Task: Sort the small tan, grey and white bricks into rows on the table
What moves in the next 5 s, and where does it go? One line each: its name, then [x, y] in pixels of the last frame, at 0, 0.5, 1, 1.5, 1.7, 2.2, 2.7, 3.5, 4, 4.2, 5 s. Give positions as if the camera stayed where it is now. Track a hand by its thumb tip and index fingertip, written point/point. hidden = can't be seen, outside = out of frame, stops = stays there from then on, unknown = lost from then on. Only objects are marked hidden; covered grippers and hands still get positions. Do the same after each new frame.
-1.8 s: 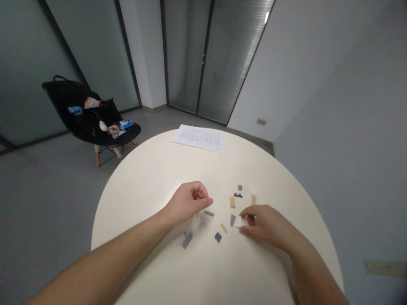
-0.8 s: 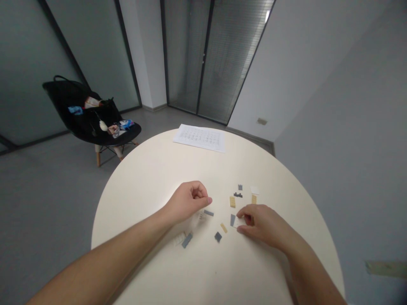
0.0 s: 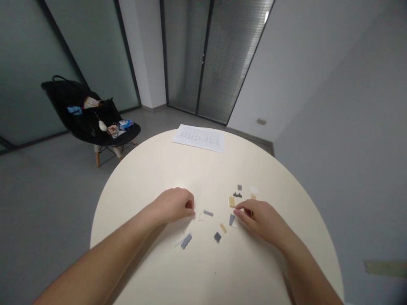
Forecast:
small white brick: [193, 215] [192, 211] [200, 200] [202, 198] [206, 202] [214, 213] [215, 215] [254, 191] [264, 193] stops
left hand: [193, 213]/[191, 213] [188, 215]/[189, 216] [197, 203]/[199, 202] [202, 200]/[201, 196] [207, 204]/[203, 198] [217, 218]/[207, 207] [220, 222]/[208, 213] [217, 212]/[206, 209] [214, 208]/[204, 207] [213, 206]/[204, 205] [204, 211]/[203, 212]
right hand: [237, 210]/[236, 214] [237, 209]/[236, 214] [237, 209]/[236, 214] [237, 209]/[235, 213] [235, 209]/[232, 208] [217, 222]/[216, 213] [217, 221]/[216, 215] [254, 196]/[254, 191] [265, 195]/[265, 194] stops

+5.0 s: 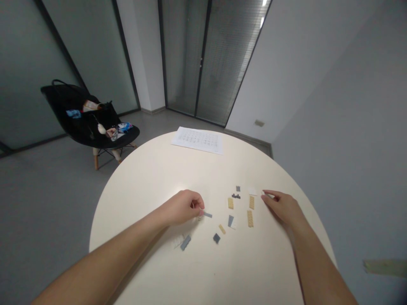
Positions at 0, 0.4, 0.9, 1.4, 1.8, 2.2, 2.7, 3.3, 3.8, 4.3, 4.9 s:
small white plate: [200, 218] [201, 218] [201, 222] [209, 222] [211, 221] [215, 220] [247, 199] [264, 205] stops
wide grey plate: [185, 243] [185, 243] [185, 243] [185, 243] [185, 243] [185, 243] [185, 243] [185, 243] [185, 243] [185, 243] [195, 234]
left hand: [202, 212]/[202, 213] [201, 221]/[200, 218] [200, 227]/[201, 223] [206, 227]/[202, 221] [210, 225]/[202, 219] [209, 222]/[202, 219] [208, 222]/[201, 220] [198, 218]/[194, 218] [192, 221]/[191, 220] [183, 236]/[192, 226] [191, 244]/[198, 237]
right hand: [264, 195]/[264, 192] [264, 195]/[265, 192] [267, 191]/[267, 187] [218, 222]/[216, 217] [216, 225]/[216, 230] [220, 224]/[218, 226] [249, 202]/[250, 205] [266, 205]/[268, 213] [267, 204]/[270, 212] [267, 203]/[271, 210] [265, 197]/[270, 205]

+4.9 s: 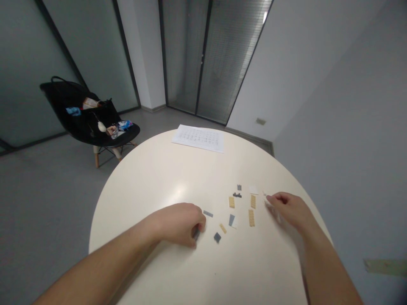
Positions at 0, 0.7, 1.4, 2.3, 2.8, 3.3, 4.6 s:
wide grey plate: [196, 235] [214, 221] [215, 228] [271, 211] [270, 213] hidden hidden
narrow grey plate: [208, 213] [208, 213] [208, 213] [208, 213] [208, 213] [208, 215] [215, 209]
left hand: [192, 245]/[199, 237] [215, 233]/[207, 206] [215, 235]/[208, 211] [190, 219]/[194, 221] [197, 216]/[199, 216] [205, 216]/[206, 219] [214, 213]/[212, 212]
right hand: [267, 196]/[272, 205] [222, 221]/[216, 218] [219, 226]/[215, 229] [274, 215]/[272, 212] [269, 213]/[272, 213] [266, 210]/[269, 211] [232, 209]/[229, 205]

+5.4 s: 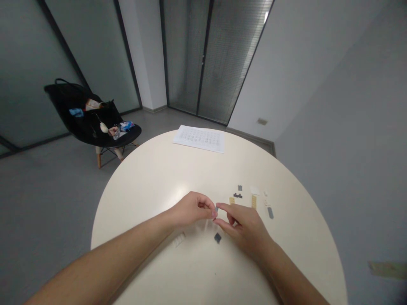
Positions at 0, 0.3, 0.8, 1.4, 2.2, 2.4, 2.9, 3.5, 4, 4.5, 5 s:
narrow grey plate: [216, 213] [222, 211] [265, 225] [273, 227] [273, 227] [273, 227] [273, 227] [272, 228] [272, 227] [272, 223] [272, 216]
right hand: [217, 220]/[217, 208] [225, 217]/[224, 204] [268, 225]/[264, 218] [276, 234]/[272, 226] [275, 232]/[272, 225] [274, 232]/[273, 226] [275, 231]/[272, 224] [276, 232]/[272, 224] [277, 232]/[272, 224] [274, 227]/[271, 222] [272, 219]/[271, 212]

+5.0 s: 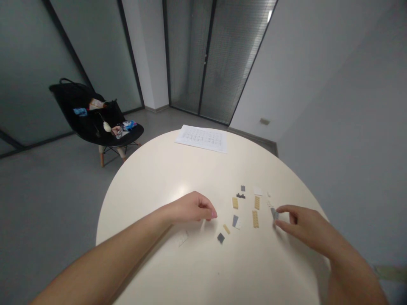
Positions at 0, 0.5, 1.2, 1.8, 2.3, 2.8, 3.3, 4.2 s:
narrow grey plate: [277, 217] [279, 220] [276, 230] [278, 229] [278, 229] [278, 229] [279, 228] hidden
long white plate: [182, 239] [182, 239] [186, 237] [187, 236] [187, 236] [188, 235] [196, 230] [215, 226]
left hand: [216, 216]/[216, 220] [206, 218]/[205, 219] [181, 241]/[189, 232] [177, 243]/[186, 235] [178, 243]/[186, 234] [180, 242]/[188, 235] [188, 237]/[192, 229] [218, 225]/[214, 216]
right hand: [276, 220]/[276, 213] [280, 223]/[278, 216] [281, 234]/[276, 227] [281, 233]/[276, 226] [281, 233]/[276, 226] [281, 233]/[277, 225] [282, 232]/[278, 225] [257, 212]/[258, 211]

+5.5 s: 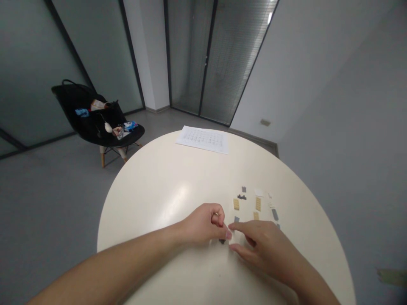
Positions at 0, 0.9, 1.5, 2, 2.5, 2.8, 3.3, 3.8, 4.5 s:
long white plate: [231, 236] [270, 246] [266, 237] [255, 242] stops
dark grey square brick: [222, 241] [222, 241] [222, 241] [222, 238] [222, 239] [223, 241] [233, 232] [234, 242] [271, 225]
left hand: [234, 238]/[219, 224] [227, 234]/[217, 226] [223, 239]/[220, 232] [220, 244]/[221, 238] [220, 245]/[222, 239] [220, 244]/[223, 241] [236, 236]/[223, 224] [241, 244]/[224, 227] [225, 224]/[220, 220]
right hand: [237, 243]/[232, 231] [270, 250]/[267, 242] [266, 241]/[264, 233] [257, 249]/[251, 236] [260, 230]/[257, 230] [258, 229]/[255, 231] [241, 238]/[237, 225] [234, 247]/[231, 236] [270, 228]/[271, 224]

